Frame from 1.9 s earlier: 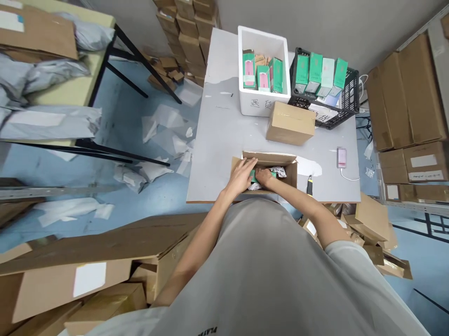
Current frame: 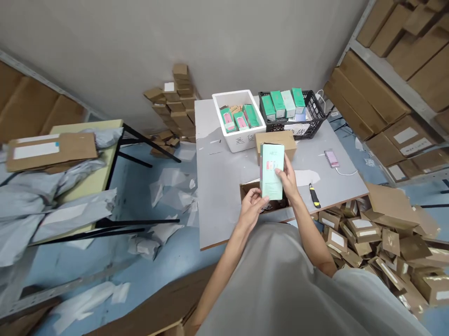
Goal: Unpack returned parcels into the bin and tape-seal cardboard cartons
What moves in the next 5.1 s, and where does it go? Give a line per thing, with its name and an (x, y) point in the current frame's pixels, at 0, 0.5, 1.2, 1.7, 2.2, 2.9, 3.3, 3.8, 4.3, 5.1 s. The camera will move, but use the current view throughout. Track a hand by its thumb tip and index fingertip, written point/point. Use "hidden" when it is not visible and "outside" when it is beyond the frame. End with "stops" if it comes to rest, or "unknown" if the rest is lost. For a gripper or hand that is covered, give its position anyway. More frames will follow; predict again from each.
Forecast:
green product box with pink picture: (272, 172) (288, 167) (294, 176) (303, 179) (301, 180) (299, 180) (295, 180) (298, 181) (296, 196) (290, 180)
left hand: (268, 196)/(259, 193) (285, 191)/(273, 183) (294, 199)/(277, 191) (298, 201)/(285, 199) (294, 200)/(283, 191) (297, 200)/(284, 197) (299, 201)/(284, 198) (278, 193)/(278, 194) (272, 180)/(275, 182) (296, 177)/(287, 172)
right hand: (275, 168)/(279, 148) (291, 162)/(290, 146) (295, 165)/(300, 151) (304, 164)/(302, 153) (302, 162)/(300, 155) (298, 165)/(297, 154) (297, 167)/(300, 151) (300, 175)/(305, 163) (295, 210)/(304, 207) (286, 166)/(278, 176)

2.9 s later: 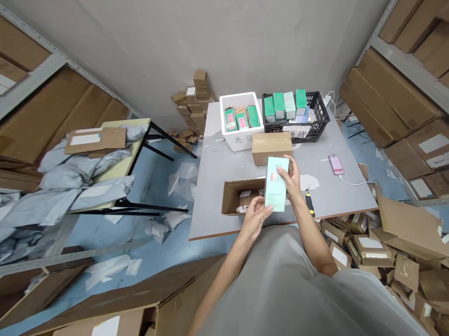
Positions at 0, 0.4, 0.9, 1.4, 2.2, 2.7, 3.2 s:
green product box with pink picture: (276, 184) (272, 182) (274, 184) (269, 199) (268, 181) (275, 182) (273, 183)
left hand: (272, 205)/(264, 200) (276, 206)/(263, 202) (259, 196)/(260, 197) (253, 181)/(257, 183) (269, 180)/(261, 174) (292, 204)/(290, 200) (277, 196)/(271, 186)
right hand: (276, 168)/(281, 156) (275, 169)/(286, 153) (275, 178)/(283, 166) (265, 216)/(268, 213) (271, 169)/(263, 178) unknown

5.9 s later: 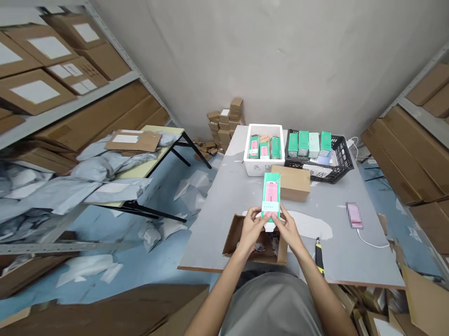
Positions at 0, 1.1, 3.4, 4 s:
open cardboard parcel with paper padding: (256, 241) (259, 234) outside outside
green product box with pink picture: (271, 199) (277, 144) stops
left hand: (270, 212)/(262, 210) (230, 228)/(231, 232) unknown
right hand: (271, 215)/(274, 199) (299, 236)/(296, 237) (383, 325)/(373, 317) (290, 241)/(288, 239)

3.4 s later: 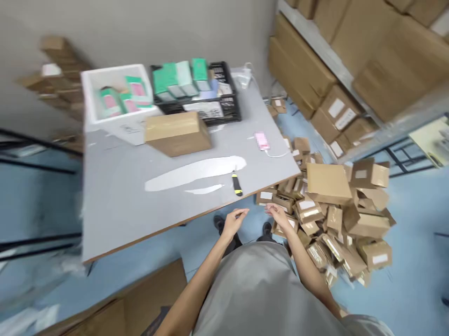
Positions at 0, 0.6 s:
right hand: (266, 205)/(267, 205) (162, 187)/(174, 187)

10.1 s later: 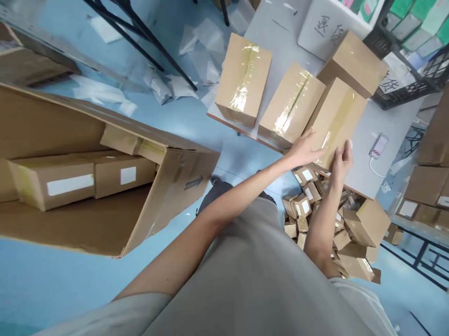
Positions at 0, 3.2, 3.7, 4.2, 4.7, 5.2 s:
wide taped brown carton: (354, 65) (354, 65) (354, 65) (354, 65) (359, 68) outside
long taped brown carton: (335, 121) (329, 126) (331, 130) stops
medium taped brown carton: (243, 78) (243, 78) (257, 81) (275, 67) stops
small carton with yellow tape: hidden (206, 72) (219, 65) (226, 59) stops
left hand: (323, 151)/(322, 133) (200, 80)/(199, 78) (217, 74)/(216, 76) (251, 48)/(241, 32) (343, 53)/(336, 60) outside
right hand: (342, 145)/(345, 140) (328, 113)/(332, 114) (352, 137)/(333, 141) (369, 123)/(355, 124) (374, 82)/(366, 84) outside

